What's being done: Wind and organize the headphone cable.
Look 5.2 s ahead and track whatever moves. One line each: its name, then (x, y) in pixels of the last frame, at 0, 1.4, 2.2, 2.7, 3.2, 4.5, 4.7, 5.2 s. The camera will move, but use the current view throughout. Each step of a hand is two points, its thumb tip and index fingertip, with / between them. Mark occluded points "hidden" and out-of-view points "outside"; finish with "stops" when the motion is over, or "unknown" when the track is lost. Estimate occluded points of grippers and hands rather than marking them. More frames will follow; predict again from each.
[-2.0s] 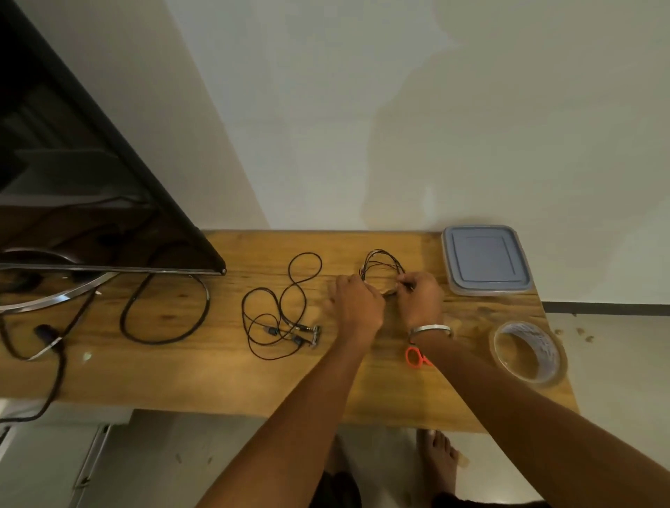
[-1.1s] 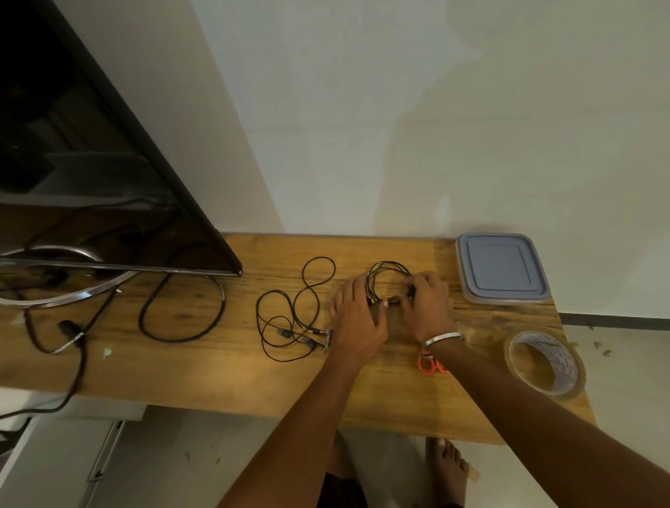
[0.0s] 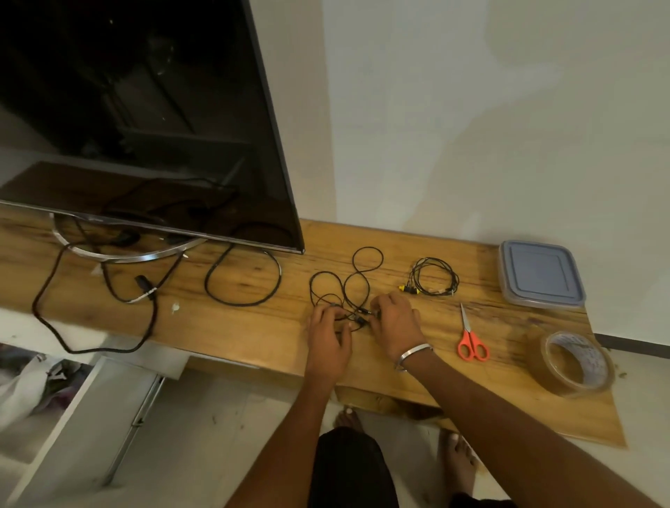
black headphone cable: (348, 292) (400, 296) (464, 293) (474, 299) (472, 307) (458, 311) (465, 299) (468, 309)
left hand: (347, 322)/(345, 315) (399, 298)/(403, 298) (456, 300)/(460, 302) (448, 305)/(447, 305) (478, 325)/(476, 331) (456, 324)/(451, 332) (425, 314)/(423, 322) (468, 316)/(460, 326)
right hand: (371, 314)/(373, 306) (429, 306)/(425, 302) (498, 325)/(487, 306) (535, 313)/(513, 319) (486, 341)/(502, 276) (489, 321)/(473, 318) (533, 311)/(516, 311) (488, 333)/(470, 311)

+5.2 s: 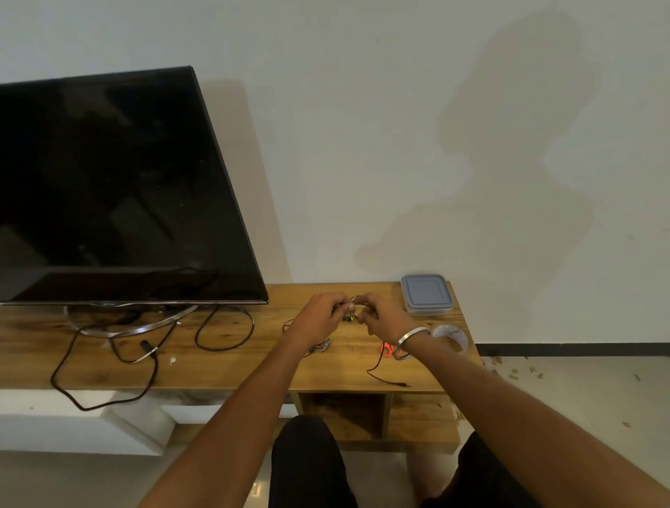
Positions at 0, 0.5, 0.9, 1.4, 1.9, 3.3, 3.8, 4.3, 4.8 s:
right hand: (363, 312)/(356, 304) (383, 297)/(375, 297) (358, 303)/(352, 303) (379, 296)/(372, 294) (366, 295)/(360, 299) (373, 292)/(370, 296) (373, 309)/(370, 298) (371, 296)/(366, 300) (355, 305)/(354, 300)

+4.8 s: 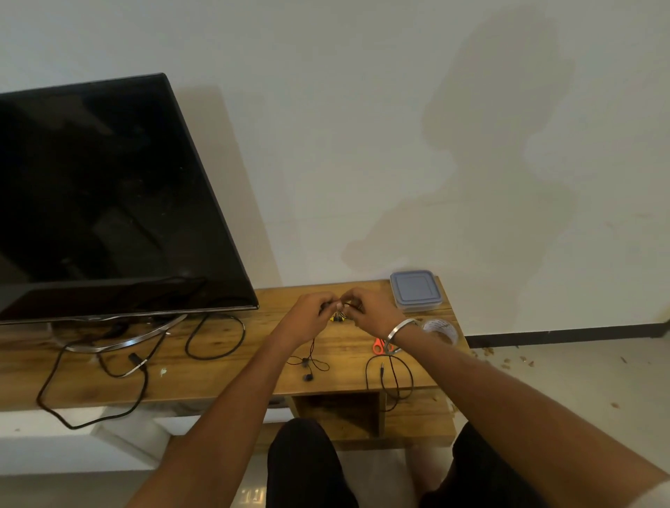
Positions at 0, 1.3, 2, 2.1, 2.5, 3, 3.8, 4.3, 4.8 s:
black headphone cable: (341, 303) (344, 299) (353, 299) (344, 302) (345, 301) (347, 301) (351, 303) (344, 302) (340, 274)
left hand: (339, 303)/(339, 311) (344, 301)/(346, 308) (336, 302)/(339, 310) (338, 302)/(340, 310) (342, 302)/(343, 310) (339, 302)/(341, 311) (338, 305)/(340, 315) (339, 306)/(340, 316) (306, 247)/(317, 250)
right hand: (343, 305)/(343, 300) (344, 310)/(341, 302) (374, 301)/(369, 303) (360, 307)/(357, 300) (354, 298)/(350, 302) (357, 309)/(355, 300) (361, 300)/(359, 294) (353, 299)/(350, 303) (362, 312)/(360, 326)

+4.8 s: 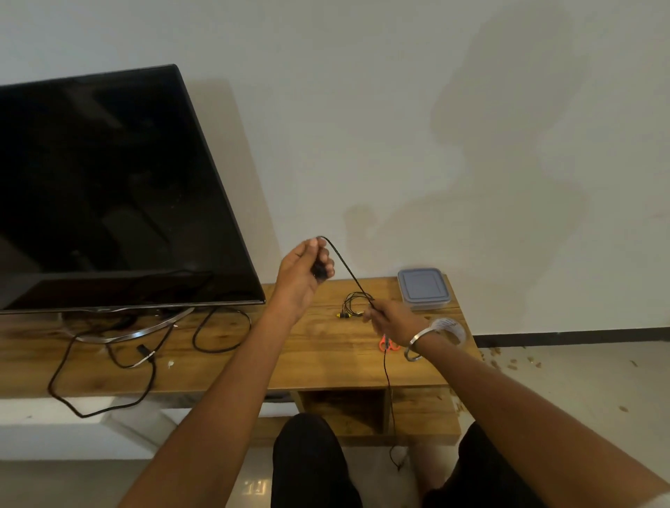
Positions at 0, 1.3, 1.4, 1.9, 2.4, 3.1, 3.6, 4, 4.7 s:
black headphone cable: (349, 270) (346, 256) (352, 259) (339, 255) (344, 334) (312, 322) (326, 323) (326, 320) (324, 317)
left hand: (315, 242)/(326, 246) (292, 293)/(296, 307) (285, 302)/(287, 315) (282, 330)/(284, 344) (302, 318)/(307, 330) (294, 280)/(306, 283) (322, 294)/(330, 301) (317, 299)/(322, 299) (315, 296)/(321, 307)
right hand: (370, 309)/(368, 323) (389, 226)/(385, 224) (402, 229)/(401, 225) (375, 213)/(363, 216) (359, 301)/(366, 305) (326, 326)/(320, 324) (338, 329)/(334, 326) (339, 323)/(334, 320) (344, 318)/(338, 319)

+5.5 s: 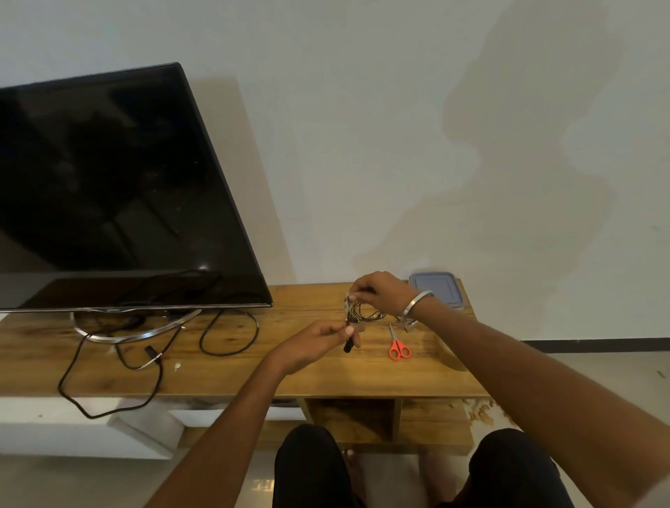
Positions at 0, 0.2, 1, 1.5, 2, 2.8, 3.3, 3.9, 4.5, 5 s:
black headphone cable: (349, 320) (344, 317) (336, 307) (333, 317) (353, 329) (344, 302) (348, 320) (350, 309) (345, 298) (342, 317)
left hand: (354, 327)/(362, 345) (346, 303)/(358, 319) (334, 280)/(352, 283) (338, 315)/(344, 328) (357, 320)/(365, 341) (348, 293)/(357, 305) (350, 320)/(355, 340) (349, 283)/(356, 298) (346, 281)/(362, 290) (349, 314)/(359, 325)
right hand: (351, 295)/(349, 298) (354, 297)/(351, 302) (339, 325)/(337, 338) (351, 320)/(348, 330) (359, 306)/(360, 312) (347, 327)/(342, 336) (361, 305)/(361, 310) (372, 302)/(367, 306) (355, 323)/(349, 330) (366, 315)/(360, 321)

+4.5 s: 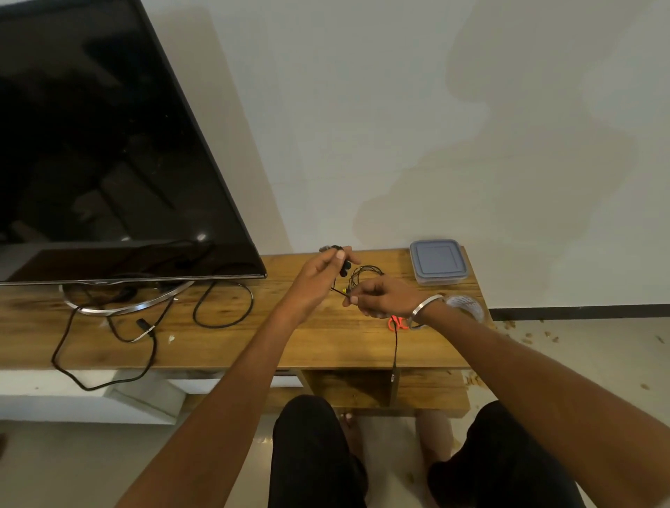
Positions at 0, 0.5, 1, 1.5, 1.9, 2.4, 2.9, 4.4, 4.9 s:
black headphone cable: (340, 269) (338, 290) (355, 304) (355, 291) (346, 268) (333, 265) (341, 267) (342, 282) (335, 294)
left hand: (342, 252)/(359, 261) (345, 286)/(356, 297) (364, 299)/(366, 321) (359, 262)/(364, 283) (339, 242)/(353, 258) (321, 241)/(339, 250) (335, 247)/(352, 262) (337, 279)/(352, 289) (326, 297)/(338, 304)
right hand: (351, 296)/(345, 303) (363, 288)/(357, 294) (365, 281)/(363, 284) (374, 291)/(356, 288) (345, 299)/(343, 304) (341, 289)/(333, 273) (339, 293)/(338, 286) (354, 282)/(358, 277) (352, 299)/(354, 291)

